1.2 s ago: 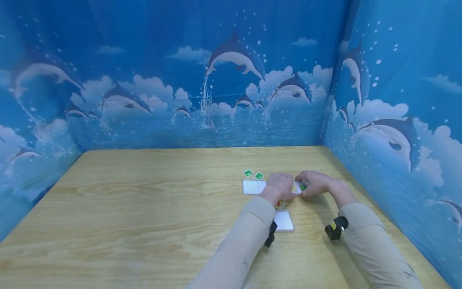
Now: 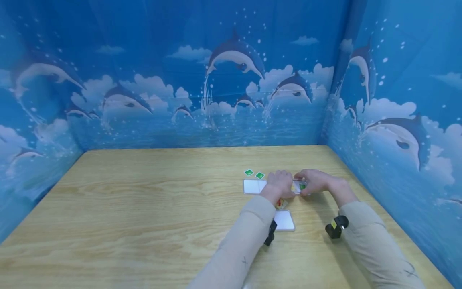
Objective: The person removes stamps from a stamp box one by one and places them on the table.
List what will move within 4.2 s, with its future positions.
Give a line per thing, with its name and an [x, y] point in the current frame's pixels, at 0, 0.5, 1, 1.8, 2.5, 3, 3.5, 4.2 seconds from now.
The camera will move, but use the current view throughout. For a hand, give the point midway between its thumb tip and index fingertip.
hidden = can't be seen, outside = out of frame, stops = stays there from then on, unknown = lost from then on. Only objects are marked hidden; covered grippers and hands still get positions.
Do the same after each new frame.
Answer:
clear plastic box lid: [299, 185] [306, 183] [316, 189] [311, 206] stops
right hand: [297, 186] [306, 182] [320, 188] [317, 209] [307, 189] [306, 184] [301, 186] [301, 186]

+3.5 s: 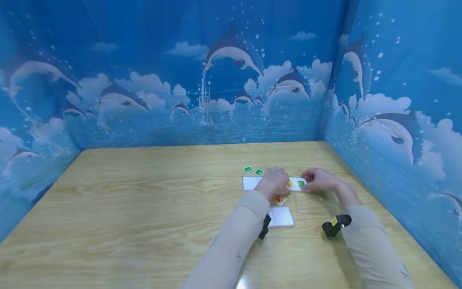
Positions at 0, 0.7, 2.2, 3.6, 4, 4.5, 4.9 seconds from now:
green stamp: [302, 184] [302, 183] [302, 179] [293, 172] stops
right hand: [300, 183] [300, 182] [303, 179] [296, 170] [297, 168] [295, 172] [292, 177]

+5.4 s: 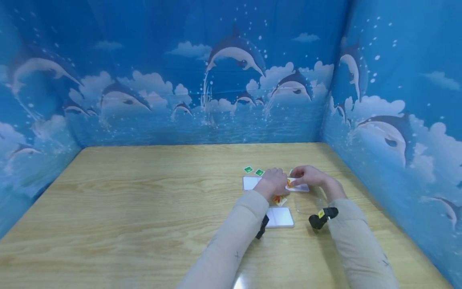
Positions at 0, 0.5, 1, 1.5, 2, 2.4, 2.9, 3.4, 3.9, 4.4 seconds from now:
orange and cream stamp: [290, 184] [290, 182] [291, 182] [293, 169] [285, 167] [283, 168] [283, 171] stops
left hand: [286, 187] [285, 187] [284, 188] [284, 189] [285, 188] [284, 188] [284, 187] [292, 185] [306, 197] [305, 205]
right hand: [289, 181] [288, 183] [292, 179] [297, 167] [290, 164] [288, 166] [288, 166] [299, 165] [305, 175] [311, 191]

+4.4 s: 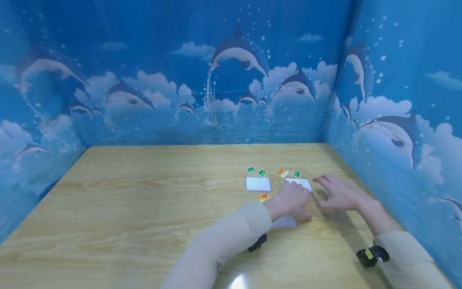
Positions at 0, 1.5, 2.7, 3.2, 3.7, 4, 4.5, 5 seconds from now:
clear plastic box lid: [312, 201] [304, 187] [300, 185] stops
left hand: [308, 206] [296, 191] [288, 191] stops
right hand: [315, 192] [307, 187] [300, 186] stops

